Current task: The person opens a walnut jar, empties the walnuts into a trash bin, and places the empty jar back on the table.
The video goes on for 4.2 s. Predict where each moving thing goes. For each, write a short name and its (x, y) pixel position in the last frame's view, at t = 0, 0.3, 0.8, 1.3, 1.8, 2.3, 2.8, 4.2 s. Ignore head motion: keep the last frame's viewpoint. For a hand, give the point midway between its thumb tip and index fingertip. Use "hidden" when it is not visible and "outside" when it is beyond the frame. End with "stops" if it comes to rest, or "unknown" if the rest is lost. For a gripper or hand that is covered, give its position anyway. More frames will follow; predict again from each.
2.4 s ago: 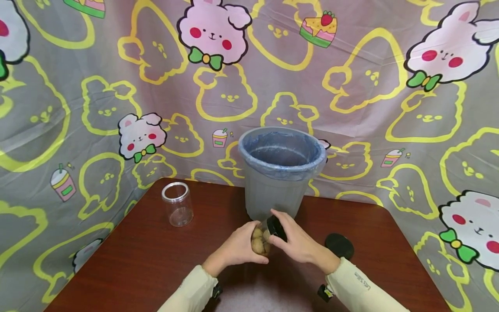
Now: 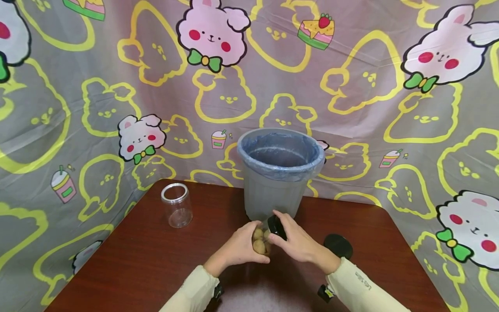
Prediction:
clear plastic jar of walnuts: (264, 238) (264, 239) (263, 240) (263, 239) (262, 237) (260, 236) (257, 232) (248, 230)
round black jar lid: (278, 228) (278, 228) (278, 230) (280, 229) (281, 227) (284, 227) (289, 229) (294, 237)
left hand: (266, 242) (267, 244) (267, 246) (267, 245) (265, 243) (260, 241) (254, 238) (246, 235)
right hand: (271, 224) (272, 225) (271, 227) (272, 226) (273, 225) (277, 225) (281, 226) (287, 235)

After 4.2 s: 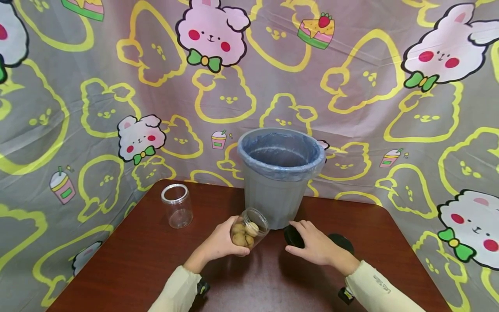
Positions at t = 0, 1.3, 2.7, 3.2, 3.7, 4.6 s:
round black jar lid: (295, 237) (300, 246) (299, 252) stops
right hand: (288, 235) (293, 243) (293, 251) (292, 254) stops

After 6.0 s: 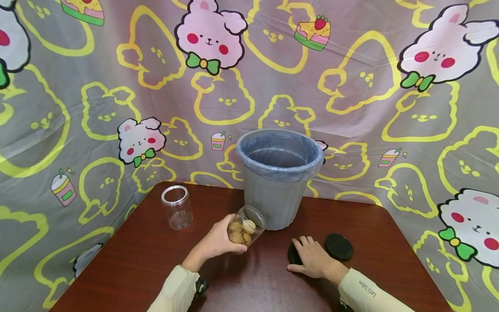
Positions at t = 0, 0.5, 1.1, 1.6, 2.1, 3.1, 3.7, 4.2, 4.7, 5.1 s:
clear plastic jar of walnuts: (246, 226) (246, 225) (246, 223) (244, 217) (241, 211) (237, 195) (232, 183) (232, 173) (234, 163) (237, 156)
left hand: (244, 233) (244, 232) (244, 229) (242, 224) (239, 217) (235, 202) (231, 189) (230, 179) (232, 167) (235, 162)
right hand: (290, 254) (289, 253) (290, 250) (297, 228) (312, 200) (323, 153) (313, 150) stops

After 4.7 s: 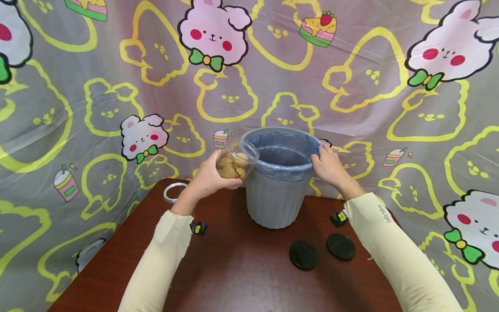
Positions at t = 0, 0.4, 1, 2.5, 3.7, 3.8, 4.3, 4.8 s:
clear plastic jar of walnuts: (237, 161) (239, 154) (241, 149) (244, 141) (245, 142) stops
left hand: (235, 165) (237, 160) (237, 155) (240, 145) (241, 142) stops

